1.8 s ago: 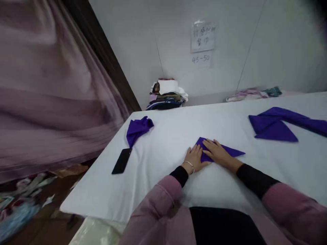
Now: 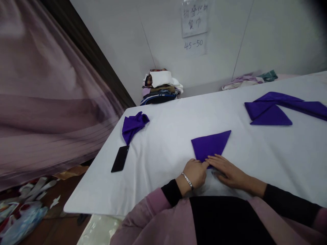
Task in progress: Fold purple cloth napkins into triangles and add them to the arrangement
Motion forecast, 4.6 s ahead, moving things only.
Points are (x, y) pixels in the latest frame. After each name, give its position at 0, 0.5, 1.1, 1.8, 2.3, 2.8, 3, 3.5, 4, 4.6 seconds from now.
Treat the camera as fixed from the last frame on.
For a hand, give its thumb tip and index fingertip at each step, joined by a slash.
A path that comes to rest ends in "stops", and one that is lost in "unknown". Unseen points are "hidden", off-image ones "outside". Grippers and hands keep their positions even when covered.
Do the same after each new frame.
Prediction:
purple triangular cloth napkin: (210, 147) (210, 154) (213, 149) (213, 148) (213, 148) (213, 146) stops
left hand: (205, 172)/(209, 166) (203, 153)/(204, 153) (196, 149)/(197, 144) (197, 147)/(198, 146) (197, 147)/(198, 146) (195, 146)/(195, 141) (195, 145)/(195, 141) (194, 145)/(196, 141) (195, 145)/(195, 141) (192, 145)/(193, 141)
right hand: (216, 174)/(206, 162) (213, 176)/(205, 173) (221, 147)/(218, 145) (220, 141)/(220, 141) (220, 135)/(224, 138) (221, 133)/(221, 131) (221, 133)/(220, 129) (219, 132)/(218, 127) stops

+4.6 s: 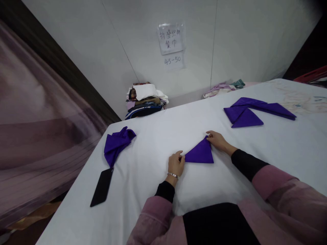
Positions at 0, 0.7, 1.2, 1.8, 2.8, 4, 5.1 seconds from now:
purple triangular cloth napkin: (202, 153) (201, 153) (201, 153) (202, 153) (186, 153) stops
left hand: (183, 157)/(183, 152) (183, 157)/(183, 153) (186, 156)/(186, 156) (187, 158)/(186, 158) (174, 162)/(178, 161) (170, 166)/(171, 164) (199, 158)/(193, 147)
right hand: (208, 139)/(205, 134) (209, 139)/(206, 137) (208, 139)/(207, 139) (208, 137)/(207, 135) (207, 153)/(200, 154) (208, 157)/(203, 157) (209, 158)/(204, 158)

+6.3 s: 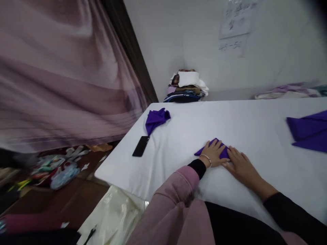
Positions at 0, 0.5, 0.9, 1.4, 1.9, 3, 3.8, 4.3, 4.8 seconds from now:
left hand: (230, 159)/(225, 146) (225, 155)/(221, 143) (205, 150)/(201, 142) (191, 150)/(191, 145) (197, 153)/(198, 151) (224, 152)/(219, 141) stops

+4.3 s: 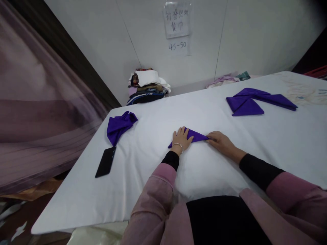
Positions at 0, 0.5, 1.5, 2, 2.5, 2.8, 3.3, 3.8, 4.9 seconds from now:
left hand: (193, 136)/(188, 129) (193, 137)/(188, 129) (192, 138)/(188, 130) (177, 139)/(172, 133) (165, 147)/(164, 143) (172, 148)/(171, 146) (168, 150)/(171, 148) (170, 150)/(170, 147) (187, 132)/(183, 131)
right hand: (208, 140)/(205, 138) (210, 138)/(206, 139) (189, 142)/(188, 130) stops

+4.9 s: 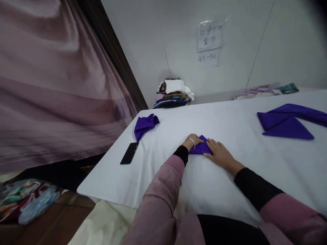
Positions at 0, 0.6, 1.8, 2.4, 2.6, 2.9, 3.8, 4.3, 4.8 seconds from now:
purple triangular cloth napkin: (202, 147) (202, 148) (206, 160) (206, 158) (206, 158) (205, 158) (205, 161) (204, 163) (203, 160)
left hand: (204, 142)/(200, 140) (203, 142)/(203, 142) (204, 167)/(211, 165) (221, 168)/(217, 154) (220, 167)/(217, 154) unknown
right hand: (204, 154)/(204, 141) (210, 147)/(208, 139) (225, 156)/(218, 155) (233, 150)/(229, 148) (227, 154)/(224, 152) (226, 152)/(224, 151) (206, 164)/(205, 149) (204, 167)/(203, 153) (204, 163)/(202, 149)

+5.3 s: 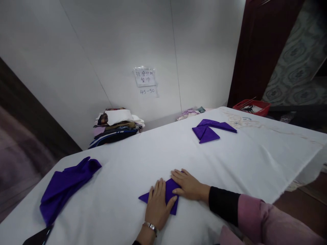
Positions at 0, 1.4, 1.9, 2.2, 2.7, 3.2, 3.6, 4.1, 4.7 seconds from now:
purple triangular cloth napkin: (169, 194) (171, 201) (170, 202) (171, 206) (172, 205) (173, 205) (174, 206) (173, 207) (173, 208)
left hand: (174, 196)/(166, 182) (180, 205)/(165, 190) (172, 201)/(163, 189) (167, 188)/(170, 186) (169, 187)/(170, 183) (175, 184)/(175, 178) (176, 183)/(176, 179) (175, 181)/(176, 182) (176, 178)/(177, 179)
right hand: (173, 194)/(170, 176) (176, 180)/(180, 182) (177, 183)/(177, 184) (177, 183)/(173, 178) (176, 181)/(174, 183) (177, 180)/(174, 183) (177, 180)/(172, 182) (177, 179)/(172, 181) (177, 177)/(174, 184)

